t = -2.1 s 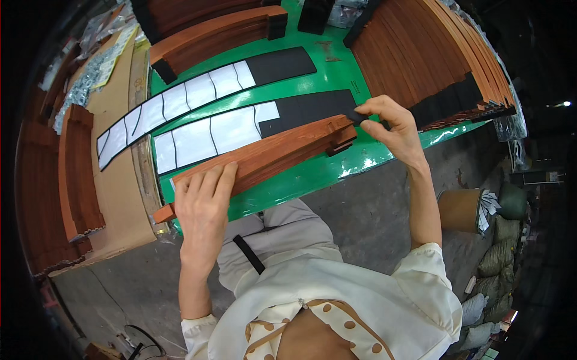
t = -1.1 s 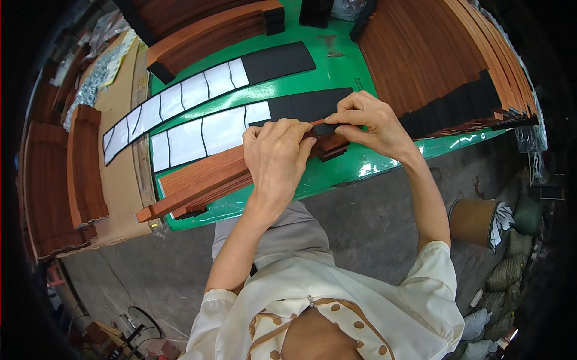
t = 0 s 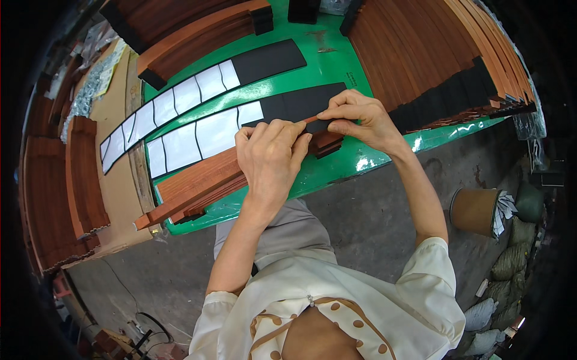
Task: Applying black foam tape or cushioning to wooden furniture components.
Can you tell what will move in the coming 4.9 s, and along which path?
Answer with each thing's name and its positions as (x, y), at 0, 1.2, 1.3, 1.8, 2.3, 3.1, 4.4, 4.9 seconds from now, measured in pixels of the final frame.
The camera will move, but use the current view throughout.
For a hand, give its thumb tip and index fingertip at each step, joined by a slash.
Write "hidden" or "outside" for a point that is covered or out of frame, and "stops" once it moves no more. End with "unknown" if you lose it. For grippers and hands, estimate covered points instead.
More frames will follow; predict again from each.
reddish wood-grain slat: (236, 176) (225, 177) (225, 177) (225, 177) (225, 177) (218, 192) (220, 181) (214, 180)
shorter black foam sheet with white backing: (231, 128) (231, 128) (231, 128) (240, 135) (223, 123) (226, 120) stops
small black foam strip: (317, 126) (319, 123) (319, 123) (319, 123) (319, 123) (307, 129) (296, 134) (296, 132)
small black foam strip: hidden hidden hidden (246, 66) (233, 61) (174, 226) (157, 212) (157, 211)
left hand: (306, 136)/(301, 127) (148, 174)/(143, 154) (161, 152)/(161, 133) (205, 131)/(223, 103) (197, 110)/(201, 79) (175, 232)/(160, 230) (159, 221)/(149, 211) (157, 220)/(149, 212)
right hand: (332, 129)/(322, 116) (283, 75)/(271, 70) (267, 80)/(254, 77) (267, 82)/(251, 84) (233, 73)/(245, 69) (191, 225)/(171, 205) (166, 214)/(151, 209) (168, 213)/(153, 205)

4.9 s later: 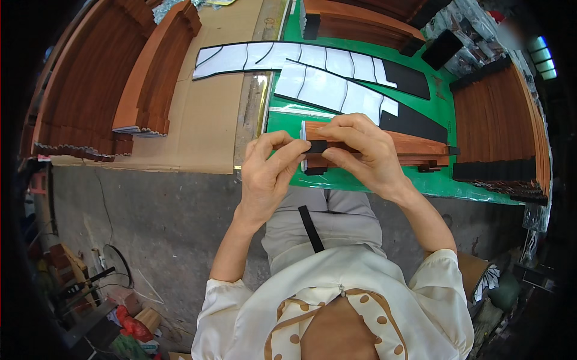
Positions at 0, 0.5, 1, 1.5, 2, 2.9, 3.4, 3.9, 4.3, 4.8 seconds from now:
reddish wood-grain slat: (403, 151) (381, 153) (385, 144) (381, 138) stops
reddish wood-grain slat: (144, 67) (144, 67) (144, 67) (144, 67) (150, 53) (392, 150) (400, 151) stops
small black foam strip: hidden hidden hidden hidden hidden hidden hidden (386, 73) (398, 67) (393, 82)
left hand: (300, 157)/(303, 143) (281, 157)/(283, 140) (293, 156)/(289, 144) (225, 123)/(213, 101) (134, 98)/(125, 91) (336, 162)/(340, 138) (327, 96)/(333, 76) (344, 109)/(357, 94) (349, 102)/(359, 89) (371, 89)/(368, 83)
right hand: (330, 155)/(325, 138) (408, 145)/(409, 132) (458, 156)/(456, 150) (460, 163)/(463, 154) (453, 150)/(451, 141) (405, 157)/(410, 138) (417, 102)/(411, 91) (392, 90)/(392, 88) (397, 74)/(396, 74) (392, 95)/(397, 93)

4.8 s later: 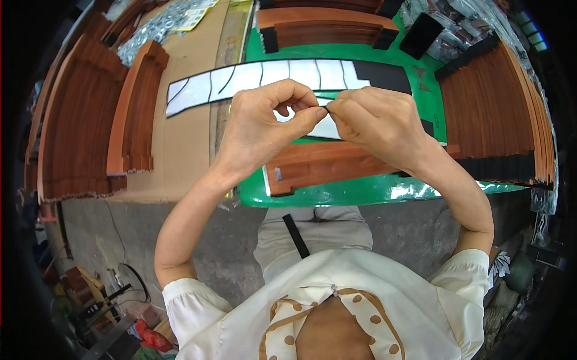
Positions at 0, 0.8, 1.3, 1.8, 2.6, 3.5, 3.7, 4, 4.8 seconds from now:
reddish wood-grain slat: (356, 166) (389, 163) (391, 162) (390, 163) (363, 166) stops
small black foam strip: (325, 108) (298, 174) (289, 174) (288, 175) (295, 173) stops
small black foam strip: hidden hidden hidden hidden hidden (354, 138) (369, 124) (395, 87) (437, 197)
left hand: (312, 114)/(309, 107) (291, 185)/(282, 157) (291, 179)/(284, 161) (289, 179)/(284, 162) (267, 176)/(272, 153) (289, 147)/(306, 135) (286, 146)/(304, 134) (282, 113)/(291, 93) (416, 203)/(436, 195)
right hand: (338, 116)/(341, 114) (314, 177)/(305, 160) (311, 175)/(302, 160) (307, 178)/(301, 163) (353, 156)/(339, 127) (365, 134)/(357, 130) (375, 127)/(372, 120) (406, 87)/(405, 79) (448, 198)/(448, 181)

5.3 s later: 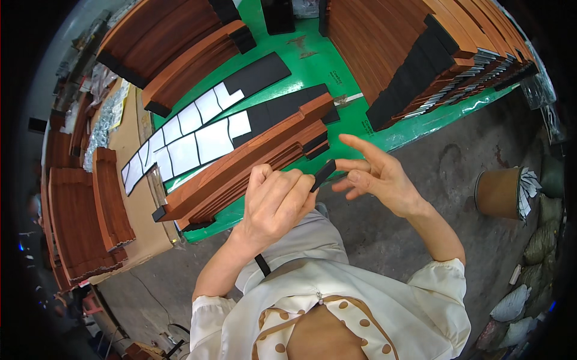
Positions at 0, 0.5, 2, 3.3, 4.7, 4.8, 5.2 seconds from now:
reddish wood-grain slat: (248, 158) (248, 158) (242, 167) (230, 166) (213, 179) (202, 183) (202, 183)
small black foam strip: (323, 175) (326, 157) (312, 108) (329, 104) hidden hidden hidden
left hand: (304, 188)/(309, 179) (323, 184)/(310, 146) (306, 123)/(297, 112) (310, 126)/(315, 106) (185, 230)/(172, 221) (161, 229)/(148, 222) (115, 224)/(101, 221)
right hand: (348, 174)/(341, 144) (343, 161)/(337, 142) (325, 110)/(316, 101) (335, 90)/(332, 93) (359, 113)/(356, 94) (363, 107)/(360, 88) (367, 97)/(365, 84)

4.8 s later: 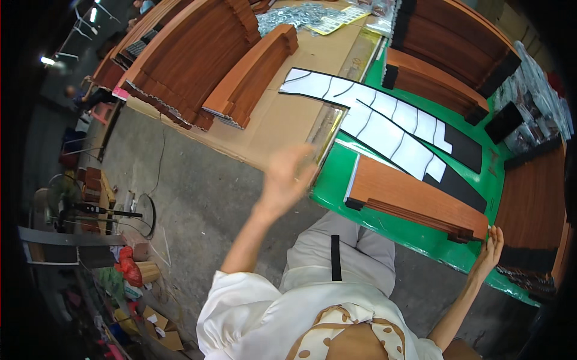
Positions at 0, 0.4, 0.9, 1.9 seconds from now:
reddish wood-grain slat: (243, 68) (250, 62) (393, 133) (434, 201)
left hand: (309, 165)/(303, 145) (234, 96)/(220, 79) (333, 153)/(336, 140) (380, 170)/(389, 143)
right hand: (490, 239)/(497, 227) (497, 237)/(503, 229) (449, 213)/(454, 199) (460, 154)/(458, 141)

